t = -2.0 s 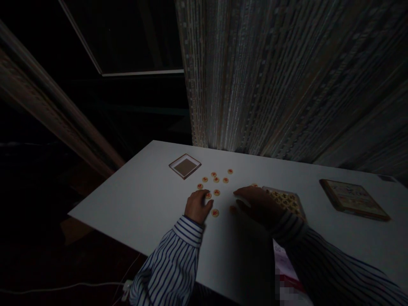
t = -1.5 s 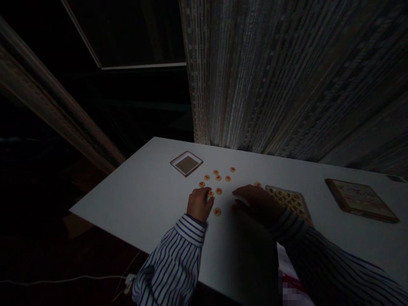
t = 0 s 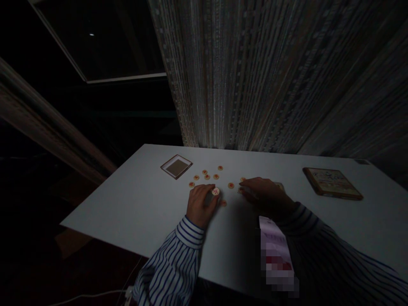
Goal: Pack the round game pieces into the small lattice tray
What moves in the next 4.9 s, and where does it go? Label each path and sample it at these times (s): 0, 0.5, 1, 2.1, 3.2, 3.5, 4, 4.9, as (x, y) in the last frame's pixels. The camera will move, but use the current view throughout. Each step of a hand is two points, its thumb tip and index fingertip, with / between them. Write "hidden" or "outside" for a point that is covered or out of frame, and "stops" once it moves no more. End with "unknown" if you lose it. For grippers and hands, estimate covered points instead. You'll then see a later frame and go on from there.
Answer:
round wooden game piece with red character: (215, 192) (230, 193) (245, 195) (262, 196) (264, 197) (265, 197) hidden hidden
left hand: (217, 195)/(215, 187) (231, 197)/(230, 188) (245, 198)/(245, 190) (262, 195)/(264, 188) (268, 200)/(269, 193) (258, 193)/(262, 189) (262, 194)/(264, 195) (258, 192)/(259, 194)
right hand: (244, 192)/(238, 186) (259, 194)/(253, 187) (272, 196)/(264, 189) (280, 195)/(274, 191) (271, 193)/(267, 193) (271, 193)/(266, 193) (270, 197)/(264, 194) (265, 200)/(261, 195)

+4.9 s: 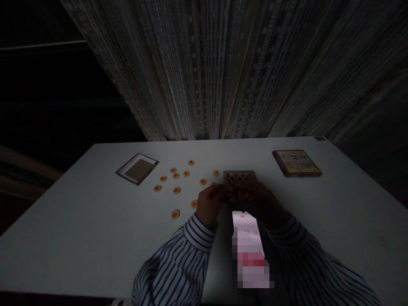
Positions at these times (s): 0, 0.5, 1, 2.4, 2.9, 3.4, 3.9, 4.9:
left hand: (227, 188)/(229, 190) (218, 187)/(218, 183) (218, 187)/(218, 183) (218, 187)/(219, 184) (218, 187)/(219, 184) (217, 187)/(219, 184) (217, 188)/(218, 184) (222, 192)/(222, 188)

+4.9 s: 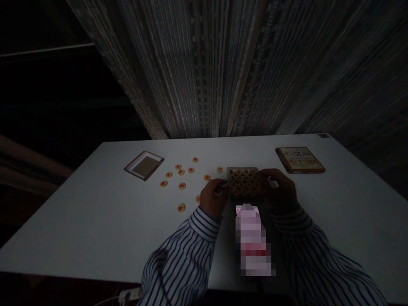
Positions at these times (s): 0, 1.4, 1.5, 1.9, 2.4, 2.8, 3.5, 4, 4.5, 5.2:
round wooden game piece with red character: (182, 185) (182, 185) (182, 185) (182, 185) (183, 186) (183, 183) (193, 182) (204, 183) (214, 184) (224, 184)
left hand: (226, 187)/(226, 183) (179, 191)/(177, 185) (180, 192)/(177, 185) (183, 189)/(180, 184) (181, 187)/(181, 183) (183, 186)/(181, 180) (193, 186)/(191, 181) (205, 188)/(203, 181) (215, 188)/(213, 181) (226, 187)/(225, 181)
right hand: (261, 177)/(258, 175) (217, 184)/(213, 181) (215, 185)/(211, 182) (213, 187)/(209, 183) (214, 186)/(210, 183) (218, 186)/(213, 182) (232, 183)/(226, 177) (242, 182)/(237, 177) (249, 183)/(243, 177) (253, 182)/(247, 178)

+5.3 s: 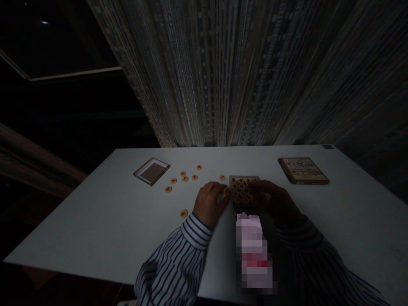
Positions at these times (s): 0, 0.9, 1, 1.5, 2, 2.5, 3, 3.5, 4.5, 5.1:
round wooden game piece with red character: (226, 192) (237, 195) (237, 196) hidden hidden hidden hidden hidden hidden hidden
left hand: (228, 194)/(227, 188) (237, 197)/(238, 191) (237, 199)/(238, 192) (238, 200)/(239, 192) (238, 201)/(238, 191) (237, 198)/(238, 192) (235, 195)/(237, 192) (233, 194)/(238, 192) (234, 194)/(236, 192) (228, 192)/(231, 191)
right hand: (253, 190)/(248, 186) (251, 192)/(246, 190) (248, 194)/(243, 191) (244, 196)/(241, 193) (244, 194)/(241, 192) (244, 193)/(241, 191) (243, 196)/(238, 191) unknown

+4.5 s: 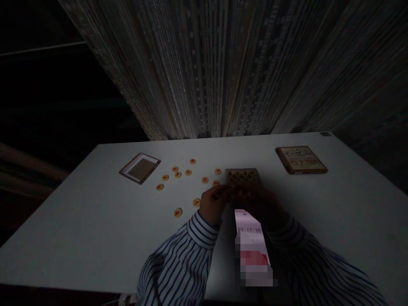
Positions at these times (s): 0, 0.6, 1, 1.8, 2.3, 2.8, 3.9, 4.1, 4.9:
left hand: (231, 190)/(234, 188) (225, 188)/(228, 186) (224, 188)/(227, 186) (224, 188)/(227, 187) (223, 188)/(226, 187) (224, 188)/(228, 188) (224, 194)/(225, 190) (229, 200)/(228, 191) (229, 202)/(230, 191)
right hand: (236, 196)/(233, 189) (237, 188)/(233, 183) (236, 186)/(234, 184) (232, 187)/(235, 190) (234, 187)/(235, 190) (234, 188)/(236, 190) (260, 182)/(254, 176) (270, 183)/(265, 176) (264, 188)/(257, 183)

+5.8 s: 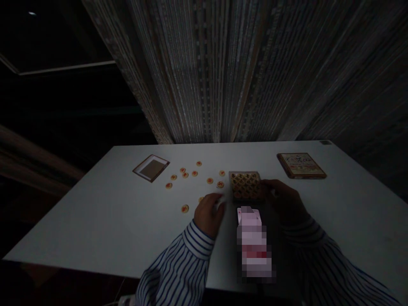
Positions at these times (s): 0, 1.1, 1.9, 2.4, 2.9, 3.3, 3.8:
round wooden game piece with red character: (201, 200) (204, 202) (205, 200) (206, 199) (215, 196) (225, 193) hidden
left hand: (221, 204)/(223, 197) (204, 206)/(204, 197) (205, 202)/(204, 194) (208, 203)/(204, 195) (216, 199)/(214, 190) (225, 194)/(224, 186) (236, 189)/(236, 180)
right hand: (263, 186)/(258, 183) (231, 193)/(225, 192) (232, 195)/(226, 194) (234, 194)/(228, 191) (243, 191)/(236, 190) (253, 189)/(246, 187) (254, 185)/(248, 183)

